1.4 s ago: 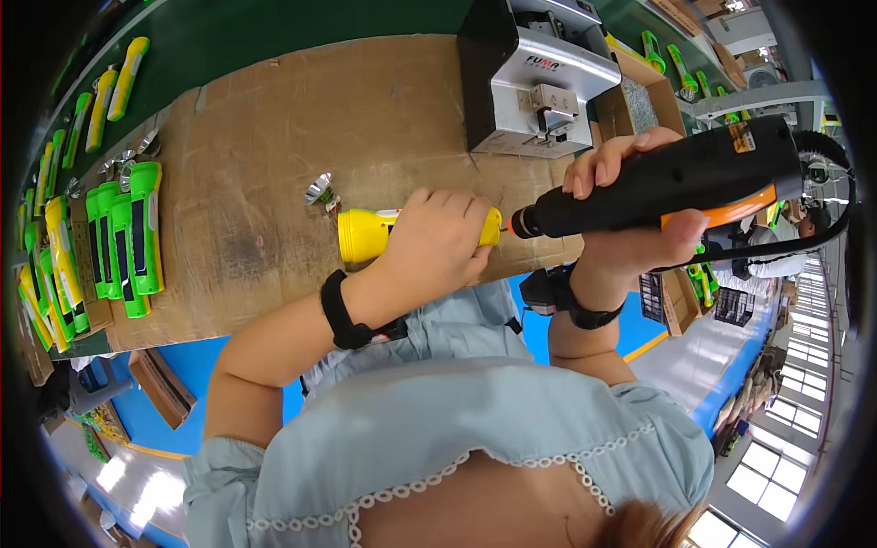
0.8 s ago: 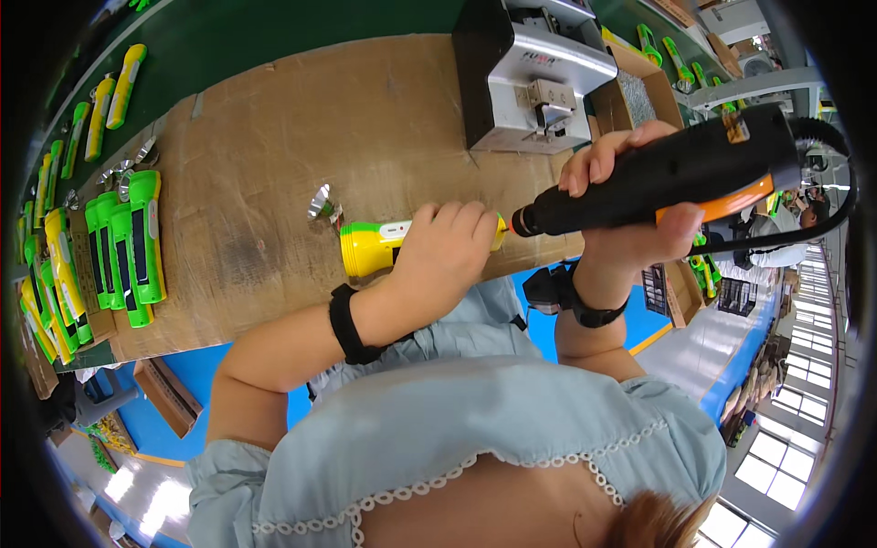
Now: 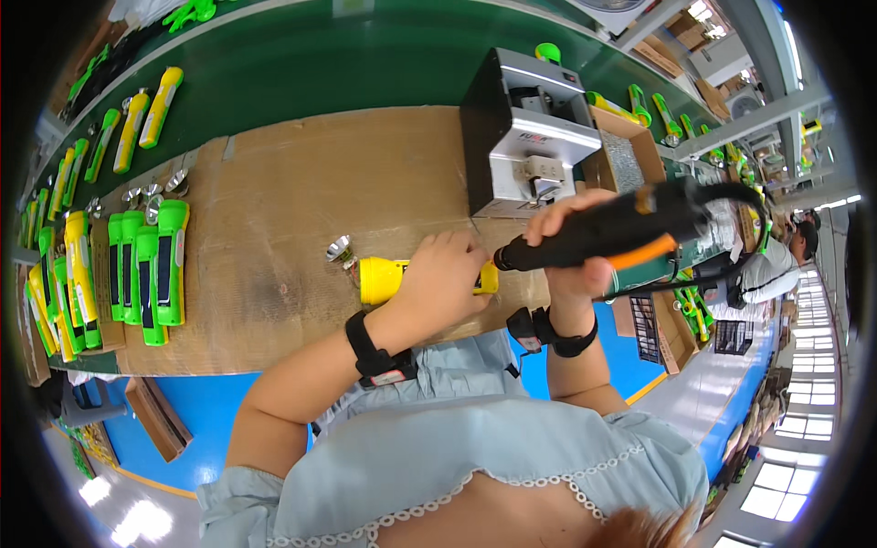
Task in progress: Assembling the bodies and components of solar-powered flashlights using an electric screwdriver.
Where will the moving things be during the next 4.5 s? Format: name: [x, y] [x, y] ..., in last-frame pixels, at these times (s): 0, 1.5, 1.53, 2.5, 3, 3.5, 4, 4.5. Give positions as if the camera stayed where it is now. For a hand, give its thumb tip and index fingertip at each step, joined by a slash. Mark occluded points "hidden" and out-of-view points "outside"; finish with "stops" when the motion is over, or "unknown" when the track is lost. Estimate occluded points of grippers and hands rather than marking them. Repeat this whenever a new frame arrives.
black and orange electric screwdriver: [610, 229] [588, 288] [587, 287] [602, 246] [687, 179] [659, 213] [597, 211] [567, 190]
yellow solar flashlight: [426, 279] [438, 272] [438, 272] [449, 280] [471, 279] [476, 282] [463, 287] [462, 280]
left hand: [485, 291]/[483, 260] [437, 294]/[433, 258] [437, 294]/[434, 258] [454, 303]/[446, 262] [455, 303]/[449, 267] [444, 309]/[449, 266] [444, 310]/[449, 266] [445, 303]/[446, 260]
right hand: [596, 269]/[582, 200] [622, 377]/[572, 232] [624, 377]/[573, 232] [572, 305]/[551, 217] [683, 184]/[665, 135] [686, 248]/[623, 167] [542, 245]/[547, 199] [536, 243]/[501, 178]

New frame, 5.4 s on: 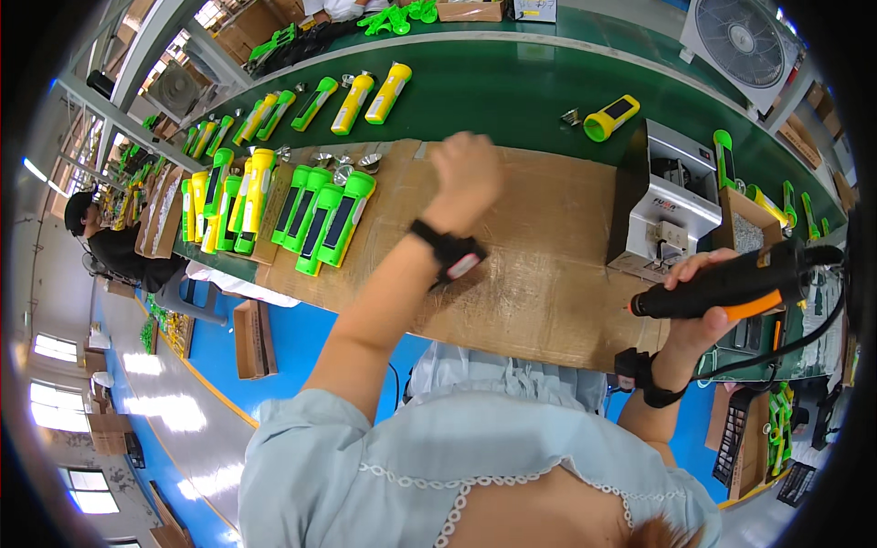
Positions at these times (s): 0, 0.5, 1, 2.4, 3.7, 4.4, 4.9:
black and orange electric screwdriver: [726, 285] [754, 281] [759, 232] [718, 308] [700, 261] [728, 295] [760, 232]
green and yellow solar flashlight: [345, 219] [410, 231] [526, 270] [555, 293] [554, 303] [585, 313] [601, 306]
green and yellow solar flashlight: [318, 229] [382, 225] [452, 221] stops
left hand: [507, 170]/[476, 150] [409, 265]/[385, 225] [522, 293]/[542, 256] [550, 318]/[557, 281] [547, 326]/[555, 289] [581, 337]/[590, 301] [575, 323]/[586, 280]
right hand: [715, 319]/[714, 249] [748, 303]/[745, 240] [754, 223]/[748, 196] [698, 346]/[697, 270] [691, 290]/[675, 236] [702, 332]/[707, 263] [750, 242]/[741, 196]

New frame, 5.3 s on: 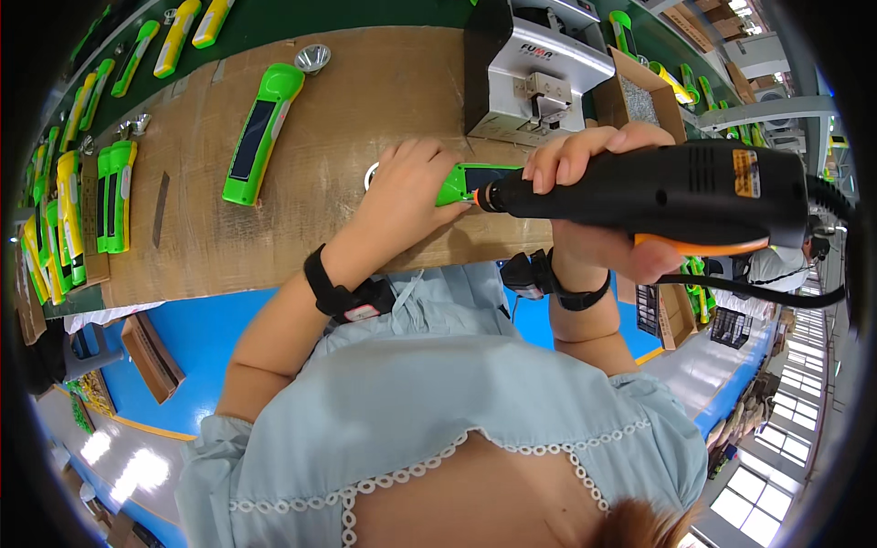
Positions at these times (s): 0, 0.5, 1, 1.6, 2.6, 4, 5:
black and orange electric screwdriver: [651, 195] [637, 197] [630, 199] [630, 203] [624, 191] [698, 80] [627, 108]
green and yellow solar flashlight: [466, 184] [456, 188] [458, 196] [452, 192] [456, 192] [501, 196] [475, 200]
left hand: [460, 204]/[460, 164] [462, 204]/[460, 166] [465, 214]/[450, 183] [467, 208]/[449, 179] [467, 208]/[468, 189] [450, 216]/[454, 175] [459, 216]/[460, 169]
right hand: [686, 303]/[615, 138] [665, 291]/[606, 128] [662, 307]/[619, 132] [653, 327]/[615, 148] [652, 313]/[599, 134] [688, 85]/[659, 48] [613, 150]/[557, 84]

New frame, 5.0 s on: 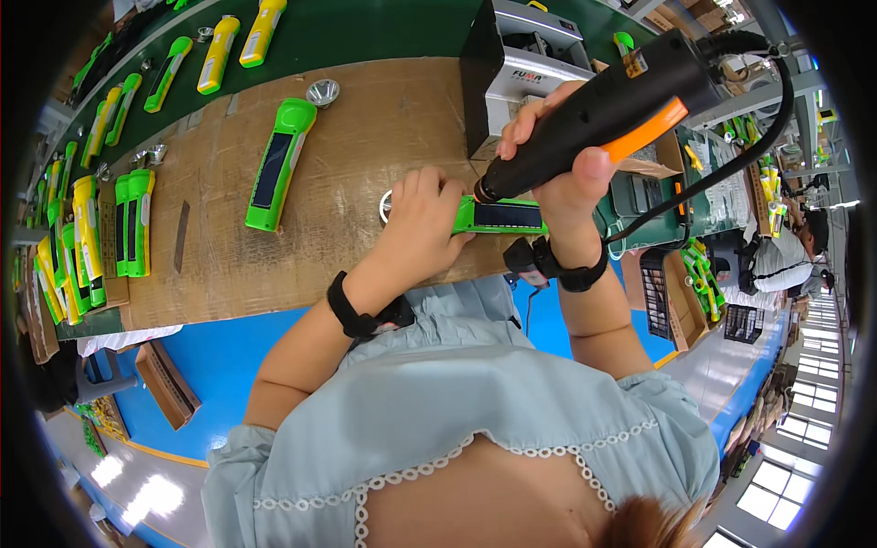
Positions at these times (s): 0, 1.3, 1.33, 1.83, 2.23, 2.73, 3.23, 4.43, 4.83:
black and orange electric screwdriver: [603, 119] [685, 134] [684, 130] [683, 111] [675, 158] [650, 186] [689, 180] [651, 130] [619, 121]
green and yellow solar flashlight: [480, 215] [441, 31] [450, 17] [494, 4] stops
green and yellow solar flashlight: [278, 164] [278, 164] [278, 164] [349, 201] [463, 199] [463, 195] [463, 199] stops
left hand: [467, 233]/[464, 189] [416, 113]/[379, 90] [426, 81]/[383, 64] [341, 193]/[344, 161] [447, 226]/[437, 186] [456, 223]/[447, 182] [455, 228]/[444, 186] stops
right hand: [592, 157]/[542, 105] [675, 187]/[632, 103] [667, 177]/[630, 100] [680, 116]/[653, 72] [685, 192]/[631, 117] [634, 220]/[610, 152] [691, 217]/[655, 136] [645, 153]/[606, 109] [599, 137]/[574, 114]

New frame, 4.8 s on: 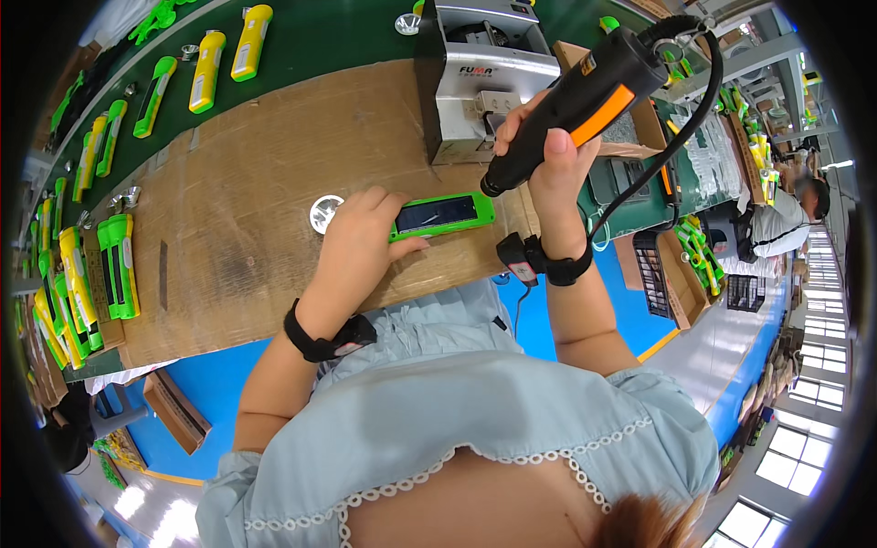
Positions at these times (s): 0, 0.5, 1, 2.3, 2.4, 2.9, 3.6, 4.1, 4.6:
black and orange electric screwdriver: [578, 110] [657, 93] [625, 150] [605, 163] [675, 136] [611, 70] [563, 96] [541, 93] [611, 83]
green and yellow solar flashlight: [419, 218] [455, 220] [461, 208] [467, 213] [475, 217] [470, 212] [469, 211] [469, 208] [340, 55]
left hand: [421, 246]/[407, 204] [457, 241]/[443, 190] [453, 224]/[448, 184] [454, 221]/[453, 182] [450, 225]/[453, 185] [449, 221]/[449, 181] [451, 224]/[454, 181] [449, 223]/[448, 184] [382, 104]/[328, 96]
right hand: [553, 132]/[530, 107] [657, 114]/[611, 49] [635, 211]/[566, 113] [602, 210]/[557, 123] [692, 174]/[629, 86] [620, 86]/[565, 47] [558, 135]/[511, 94] [533, 127]/[491, 87] [630, 167]/[553, 62]

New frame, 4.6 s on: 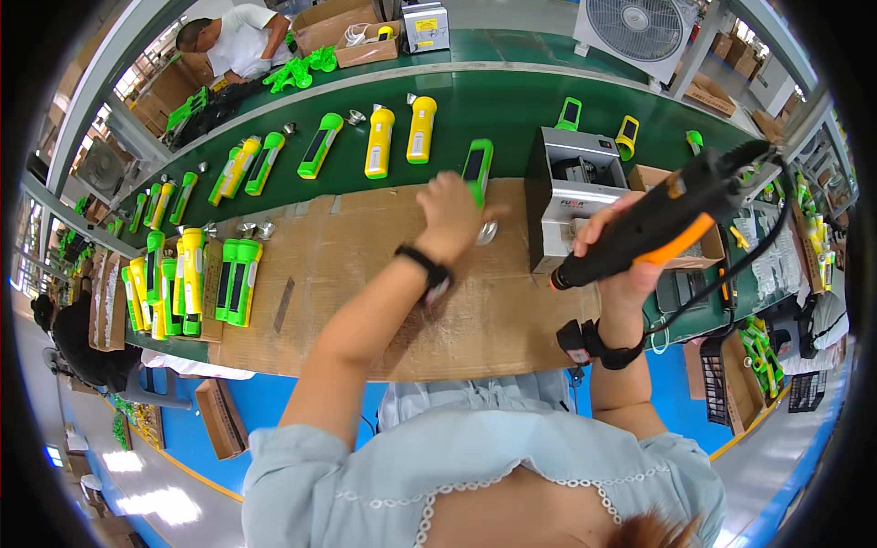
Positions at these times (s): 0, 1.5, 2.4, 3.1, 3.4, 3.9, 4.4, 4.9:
black and orange electric screwdriver: [651, 222] [629, 224] [662, 287] [634, 283] [690, 247] [659, 233] [646, 254] [623, 246]
green and yellow solar flashlight: [474, 175] [511, 158] stops
green and yellow solar flashlight: [421, 130] [481, 301] [506, 312] stops
left hand: [495, 213]/[453, 198] [454, 328]/[464, 284] [526, 329]/[521, 295] stops
right hand: [653, 281]/[619, 203] [658, 207]/[632, 189] [672, 322]/[635, 251] [637, 316]/[615, 260] [724, 280]/[692, 200] [667, 249]/[636, 207] [645, 274]/[621, 233] [607, 277]/[596, 238]

